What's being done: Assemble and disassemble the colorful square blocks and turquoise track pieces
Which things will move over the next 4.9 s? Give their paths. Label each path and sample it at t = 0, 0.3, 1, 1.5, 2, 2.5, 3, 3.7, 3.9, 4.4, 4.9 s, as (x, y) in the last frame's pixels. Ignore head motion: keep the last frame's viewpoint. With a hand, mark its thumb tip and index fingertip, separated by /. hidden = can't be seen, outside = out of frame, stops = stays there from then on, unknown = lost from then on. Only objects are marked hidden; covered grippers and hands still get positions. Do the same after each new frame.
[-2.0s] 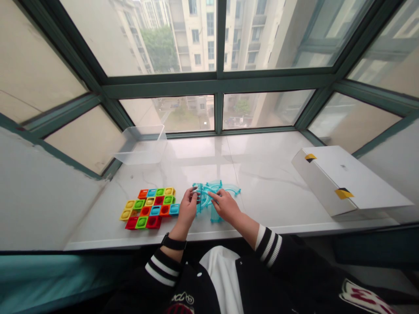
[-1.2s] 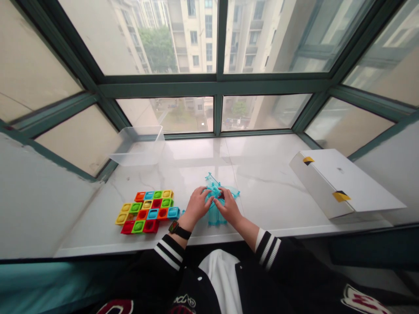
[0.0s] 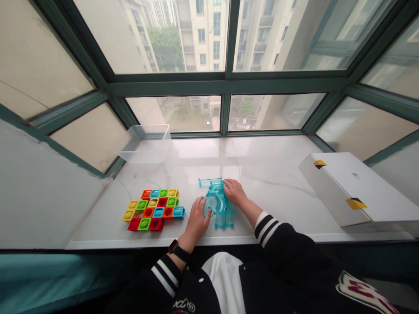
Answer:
straight turquoise track piece: (210, 182) (209, 181) (200, 180) hidden hidden hidden hidden hidden hidden hidden hidden
left hand: (209, 210)/(207, 199) (207, 197)/(205, 187) (198, 188)/(197, 182) (205, 211)/(203, 202) (202, 210)/(202, 200) (197, 211)/(196, 202) (159, 219)/(153, 212) (188, 214)/(187, 204) (209, 217)/(206, 203) (218, 230)/(213, 207) (215, 232)/(211, 210)
right hand: (225, 187)/(221, 182) (228, 187)/(224, 180) (225, 205)/(227, 191) (228, 198)/(232, 185) (226, 191)/(225, 185) (243, 204)/(244, 193) (244, 204)/(244, 194) (242, 204)/(241, 196) (244, 203)/(243, 195) (224, 192)/(223, 184) (222, 193)/(220, 188)

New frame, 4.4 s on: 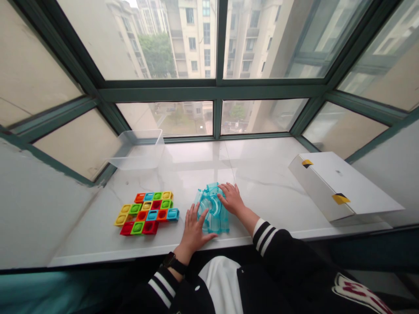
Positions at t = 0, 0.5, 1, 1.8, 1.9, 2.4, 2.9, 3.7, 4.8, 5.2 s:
left hand: (215, 233)/(208, 210) (211, 235)/(207, 213) (210, 238)/(207, 214) (210, 235)/(204, 213) (205, 228)/(200, 210) (199, 221)/(194, 206) (198, 219)/(194, 206) (194, 216)/(190, 205) stops
right hand: (219, 194)/(218, 187) (217, 196)/(215, 191) (219, 186)/(217, 183) (222, 184)/(220, 179) (231, 187)/(229, 181) (231, 204)/(228, 194) (231, 202)/(231, 192) (231, 203)/(231, 193) (237, 193)/(236, 187) (228, 191)/(224, 184)

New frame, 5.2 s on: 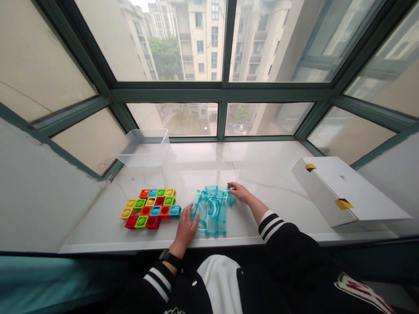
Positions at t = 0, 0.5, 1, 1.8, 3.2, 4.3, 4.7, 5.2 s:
wavy turquoise track piece: hidden hidden (223, 189) (222, 189) (276, 182) (276, 186) stops
left hand: (196, 215)/(193, 203) (196, 214)/(194, 204) (210, 209)/(208, 197) (210, 209)/(210, 200) (194, 224)/(191, 210) stops
right hand: (229, 191)/(226, 184) (230, 194)/(226, 184) (230, 194)/(227, 185) (229, 189)/(232, 184) (281, 197)/(285, 194) (277, 196)/(283, 192) (277, 196)/(282, 192) (280, 196)/(289, 191)

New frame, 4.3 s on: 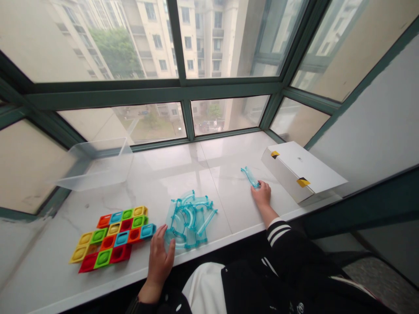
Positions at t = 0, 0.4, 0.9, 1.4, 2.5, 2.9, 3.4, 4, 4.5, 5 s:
straight turquoise track piece: (208, 221) (208, 221) (208, 221) (208, 221) (212, 221) (213, 216) (212, 209) (224, 184) (219, 184) (218, 184)
left hand: (172, 240)/(167, 226) (172, 240)/(167, 226) (172, 240)/(167, 226) (173, 240)/(168, 227) (199, 236)/(198, 221) (198, 232)/(200, 222) (213, 219)/(211, 216) (212, 200)/(217, 199) (227, 204)/(219, 195) (226, 201)/(214, 191)
right hand: (253, 187)/(257, 182) (253, 187)/(257, 182) (255, 186)/(262, 181) (224, 212)/(220, 205) (217, 226)/(215, 223) (215, 236)/(215, 220) (218, 226)/(212, 209) (230, 191)/(224, 186) (226, 191)/(223, 185) (227, 195)/(223, 189)

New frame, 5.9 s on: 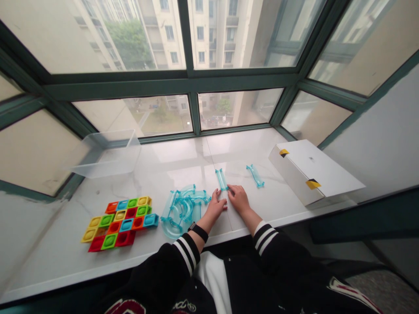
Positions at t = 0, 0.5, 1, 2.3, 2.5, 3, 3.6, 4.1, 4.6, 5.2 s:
short curved turquoise track piece: hidden hidden hidden (185, 212) (184, 212) (184, 213) (196, 200) (242, 176) (238, 178) (239, 177)
left hand: (228, 199)/(218, 187) (229, 199)/(218, 187) (229, 201)/(223, 190) (180, 226)/(177, 213) (180, 227)/(178, 213) (184, 223)/(182, 220) (194, 219)/(187, 207) (191, 222)/(179, 204) (181, 217)/(172, 204) (178, 217)/(174, 206)
right hand: (229, 191)/(226, 185) (230, 191)/(226, 186) (231, 191)/(226, 186) (190, 221)/(186, 219) (190, 219)/(187, 221) (193, 220)/(188, 222) (206, 208)/(204, 207) (245, 184)/(244, 184) (242, 187)/(240, 185) (243, 186)/(242, 182)

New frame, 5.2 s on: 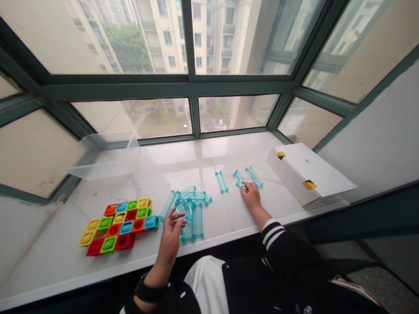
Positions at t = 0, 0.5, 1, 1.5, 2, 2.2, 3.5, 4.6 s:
straight turquoise track piece: (168, 204) (168, 204) (168, 204) (168, 204) (167, 205) (170, 204) (161, 214) (182, 209)
curved turquoise track piece: hidden hidden hidden (202, 198) (202, 198) (202, 198) (198, 200) (211, 190)
left hand: (180, 218)/(175, 208) (172, 218)/(176, 210) (169, 219)/(175, 211) (167, 218)/(165, 211) (165, 218)/(163, 211) (169, 215)/(164, 211) (155, 216)/(158, 216) (181, 220)/(179, 211)
right hand: (243, 187)/(241, 183) (257, 188)/(265, 181) (256, 186)/(263, 180) (256, 187)/(264, 181) (248, 197)/(251, 193) (233, 206)/(232, 202) (204, 202)/(197, 194) (211, 207)/(210, 201)

